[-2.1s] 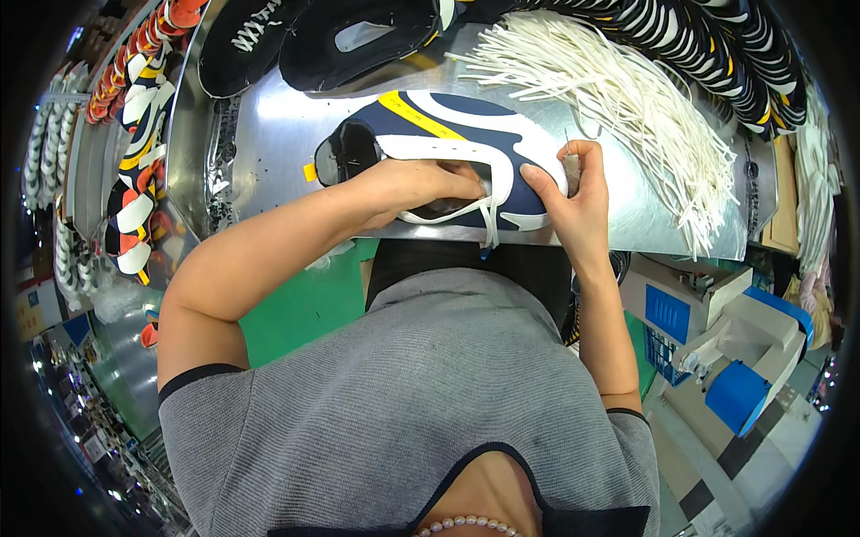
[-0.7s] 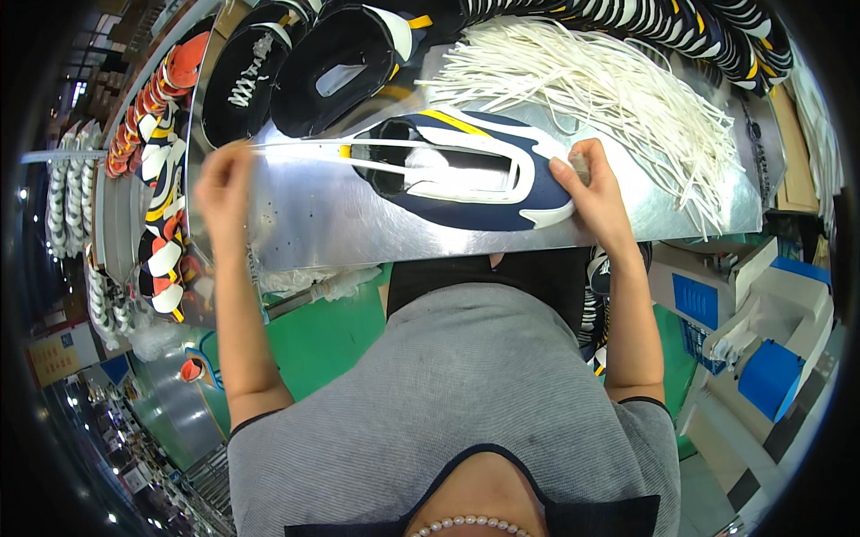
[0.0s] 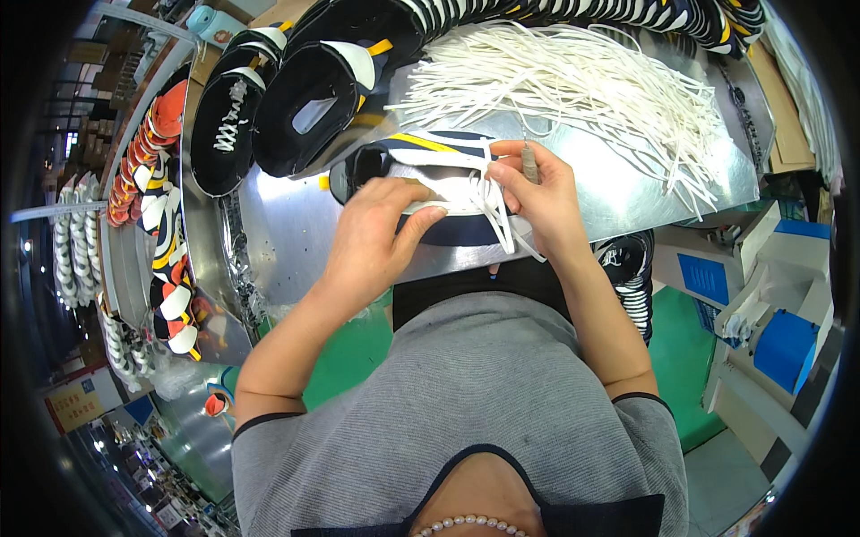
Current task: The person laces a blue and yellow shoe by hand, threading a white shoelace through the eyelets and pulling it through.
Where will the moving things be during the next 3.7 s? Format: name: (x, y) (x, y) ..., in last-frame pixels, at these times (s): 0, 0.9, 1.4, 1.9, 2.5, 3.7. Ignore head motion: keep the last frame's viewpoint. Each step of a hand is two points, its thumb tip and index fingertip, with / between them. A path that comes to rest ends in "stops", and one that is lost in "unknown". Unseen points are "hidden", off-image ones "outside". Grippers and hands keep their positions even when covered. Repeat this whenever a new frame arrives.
white shoelace: (494, 204) (487, 223) (486, 222) (474, 227) (496, 205) (470, 197)
small lacing awl: (529, 161) (513, 189) (502, 179) hidden hidden (488, 233)
left hand: (430, 206)/(424, 182) (463, 182)/(454, 173) (461, 186)/(452, 175) (461, 186)/(453, 170) (472, 187)/(468, 176) (466, 229)/(449, 208)
right hand: (489, 168)/(490, 155) (495, 188)/(498, 181) (492, 181)/(492, 167) (475, 182)/(484, 160) (488, 142)/(484, 130) (494, 239)/(500, 231)

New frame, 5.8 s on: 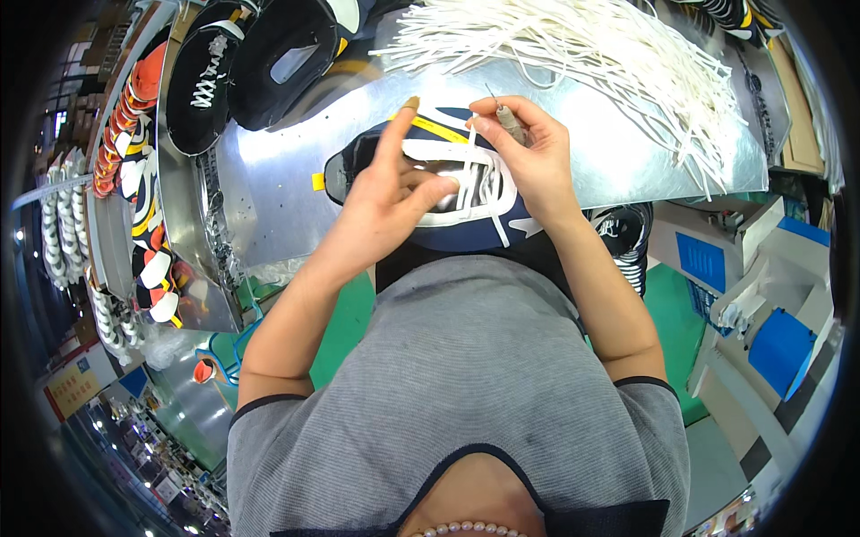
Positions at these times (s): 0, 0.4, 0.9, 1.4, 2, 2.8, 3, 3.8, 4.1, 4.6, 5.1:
navy, white and yellow shoe upper: (441, 177) (444, 171) (429, 174) (428, 162) (434, 162) (416, 81) (395, 70) (410, 128) (417, 129) (413, 127) (389, 137)
white shoelace: (477, 181) (484, 144) (469, 176) (461, 171) (467, 161) (453, 118) (461, 108) (453, 124) (460, 118) (454, 127) (428, 193)
small lacing awl: (508, 119) (536, 46) (481, 123) (504, 134) (529, 147) (552, 156) (504, 138) (486, 111) (495, 160) (487, 138) (479, 115)
left hand: (452, 187)/(419, 110) (460, 185)/(431, 125) (445, 159)/(417, 121) (447, 172)/(431, 121) (407, 147)/(412, 115) (434, 147)/(423, 137) (429, 152)/(423, 140) (448, 157)/(431, 138) (450, 151)/(427, 138) (452, 171)/(440, 158) (416, 188)/(415, 181)
right hand: (476, 125)/(473, 108) (499, 51)/(497, 35) (461, 131)/(458, 117) (460, 160)/(470, 142) (506, 144)/(521, 135) (517, 149)/(520, 141) (468, 142)/(473, 139) (460, 111)/(466, 95) (484, 159)/(496, 151) (458, 151)/(470, 150) (429, 168)/(406, 145)

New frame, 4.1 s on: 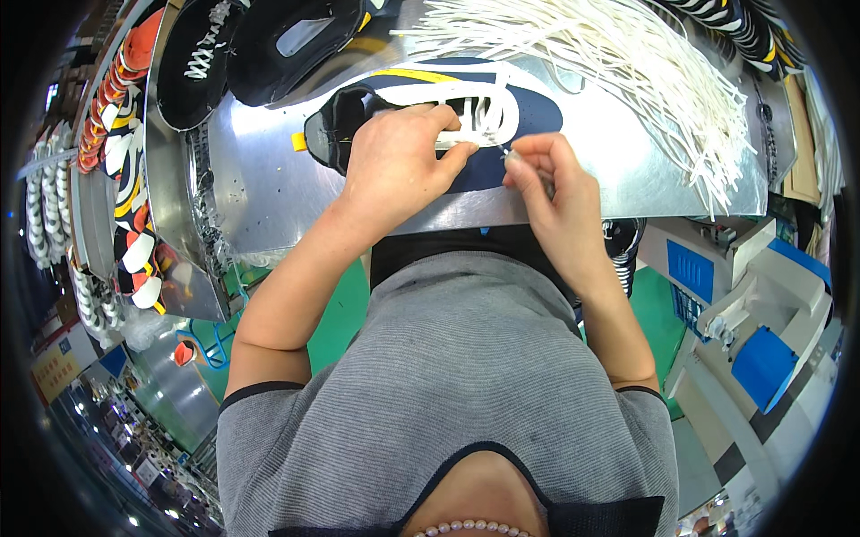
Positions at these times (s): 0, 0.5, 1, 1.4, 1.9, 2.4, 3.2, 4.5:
navy, white and yellow shoe upper: (437, 121) (434, 119) (409, 128) (421, 134) (434, 160) (435, 154) (435, 153) (443, 144)
white shoelace: (484, 114) (477, 123) (457, 196) (470, 162) (472, 163) (475, 162) (473, 160) (475, 153)
small lacing awl: (519, 162) (515, 140) (510, 116) (506, 95) (520, 110) (519, 138) (537, 135) (497, 194)
left hand: (471, 148)/(446, 132) (472, 169)/(461, 155) (433, 185)/(435, 178) (446, 187)/(447, 177) (454, 153)/(412, 95) (458, 144)/(431, 105) (442, 148)/(422, 96) (430, 186)/(424, 160)
right hand: (509, 162)/(519, 153) (478, 149)/(490, 148) (459, 169)/(437, 142) (470, 110)/(472, 95) (482, 126)/(480, 106) (492, 131)/(502, 112) (510, 146)/(518, 127) (460, 200)/(466, 196)

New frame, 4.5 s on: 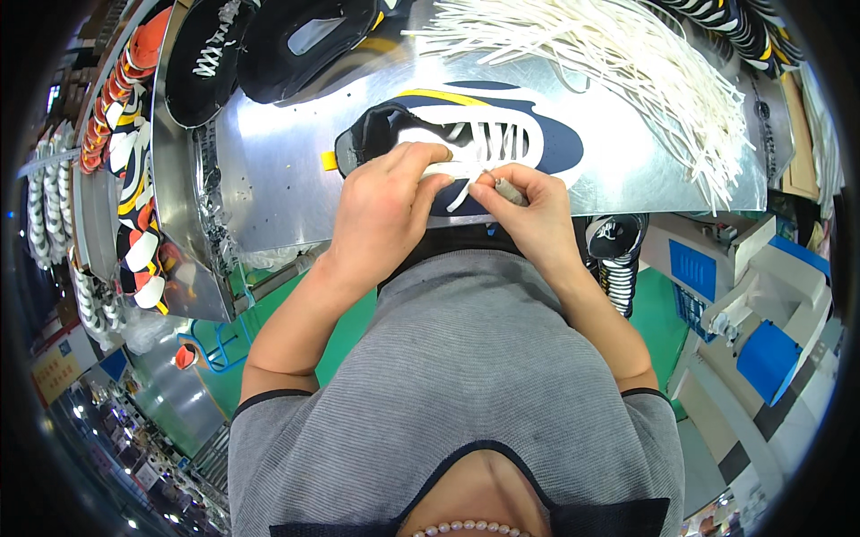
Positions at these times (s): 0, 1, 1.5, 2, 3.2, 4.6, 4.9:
navy, white and yellow shoe upper: (457, 141) (458, 142) (451, 132) (463, 150) (215, 44) stops
white shoelace: (486, 150) (489, 141) (478, 131) (504, 150) (222, 57) (216, 42) (216, 42)
small lacing awl: (508, 191) (518, 170) (537, 143) (553, 119) hidden (458, 110) (452, 108)
navy, white and yellow shoe upper: (309, 40) (309, 40) (309, 40) (309, 40) (309, 40) (389, 124) (379, 140)
left hand: (445, 181)/(439, 156) (464, 174)/(446, 157) (468, 190)/(465, 173) (466, 201)/(465, 159) outside/(256, 2) (309, 174)/(276, 146) (373, 121)/(354, 126)
right hand: (472, 197)/(478, 193) (496, 162)/(507, 151) (477, 170)/(488, 172) (527, 94)/(522, 87) (529, 73)/(518, 39) (445, 122)/(449, 118) (435, 107)/(441, 103)

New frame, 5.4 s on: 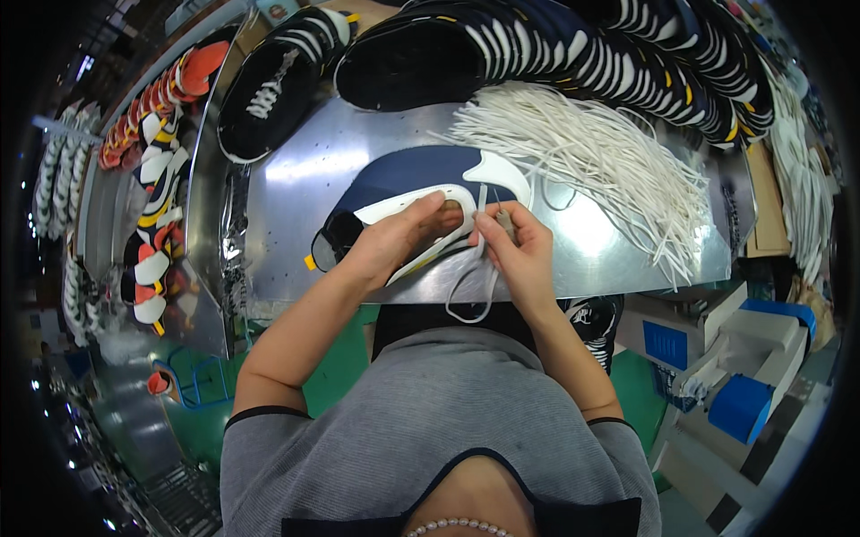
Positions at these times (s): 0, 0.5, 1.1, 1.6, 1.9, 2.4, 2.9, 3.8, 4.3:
navy, white and yellow shoe upper: (271, 91) (271, 91) (271, 91) (271, 91) (271, 91) (404, 205) (345, 125) (402, 216) (399, 216)
small lacing awl: (505, 223) (478, 232) (497, 221) (512, 211) (501, 195) (530, 180) (512, 338) (484, 177) (475, 245)
white shoelace: (470, 268) (461, 271) (455, 285) (445, 271) (440, 263) (452, 256) (471, 223) (466, 216) (448, 193)
navy, white and yellow shoe upper: (417, 204) (401, 216) (403, 257) (398, 222) (389, 221) (400, 206) (340, 154) (414, 217) (415, 217)
left hand: (434, 192)/(455, 203) (434, 218)/(444, 217) (448, 239)/(453, 216) (417, 231)/(421, 222) (420, 224)/(422, 214) (410, 251)/(407, 219) (345, 150)/(332, 112) (451, 225)/(436, 225) (449, 222)/(433, 223)
right hand: (479, 218)/(472, 215) (452, 237)/(455, 236) (463, 221)/(471, 214) (468, 223)/(486, 195) (465, 201)/(484, 184) (502, 179)/(513, 171) (496, 345)/(509, 342) (465, 176)/(473, 162) (474, 245)/(481, 245)

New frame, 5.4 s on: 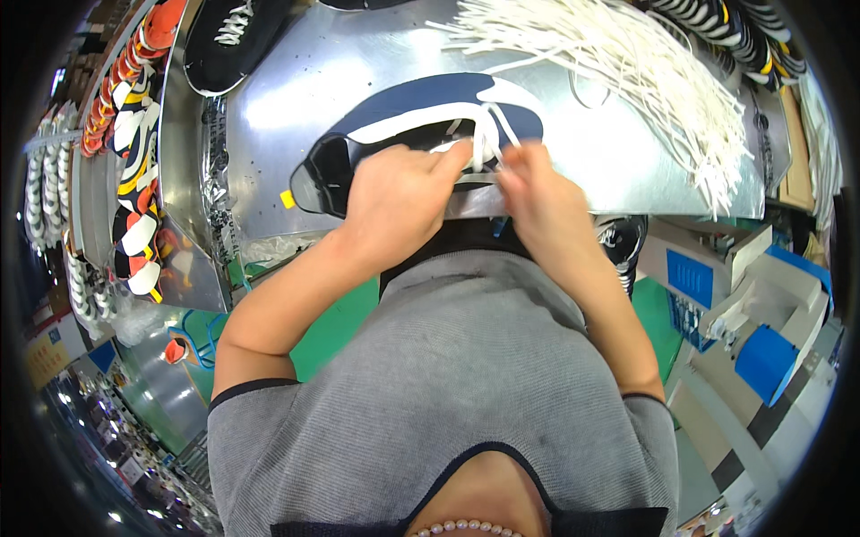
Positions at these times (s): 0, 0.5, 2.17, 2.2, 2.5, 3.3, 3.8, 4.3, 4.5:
navy, white and yellow shoe upper: (417, 137) (396, 115) (479, 106) (479, 107) (461, 106) (457, 101) (436, 113) (438, 114) (447, 109)
small lacing awl: hidden (561, 103) (605, 127) (580, 127) (544, 131) (569, 111) (521, 118) (531, 132) hidden
white shoelace: (492, 132) (473, 196) (517, 135) (523, 139) (497, 132) (523, 137) (507, 163) (515, 161) hidden
navy, white and yellow shoe upper: (417, 137) (396, 115) (485, 101) (485, 101) (468, 101) (467, 94) (447, 106) (448, 108) (456, 104)
left hand: (442, 181)/(460, 144) (444, 137)/(442, 156) (501, 96)/(503, 81) (509, 100)/(512, 86) (459, 82)/(455, 74) (462, 120)/(463, 85) (490, 110)/(482, 120) (483, 117)/(477, 110) (486, 129)/(485, 131)
right hand: (498, 179)/(515, 163) (504, 113)/(546, 91) (555, 125)/(556, 100) (536, 130)/(536, 99) (509, 129)/(515, 113) (531, 101)/(525, 96) (497, 122)/(511, 100) (519, 128)/(528, 126) (498, 119)/(505, 116)

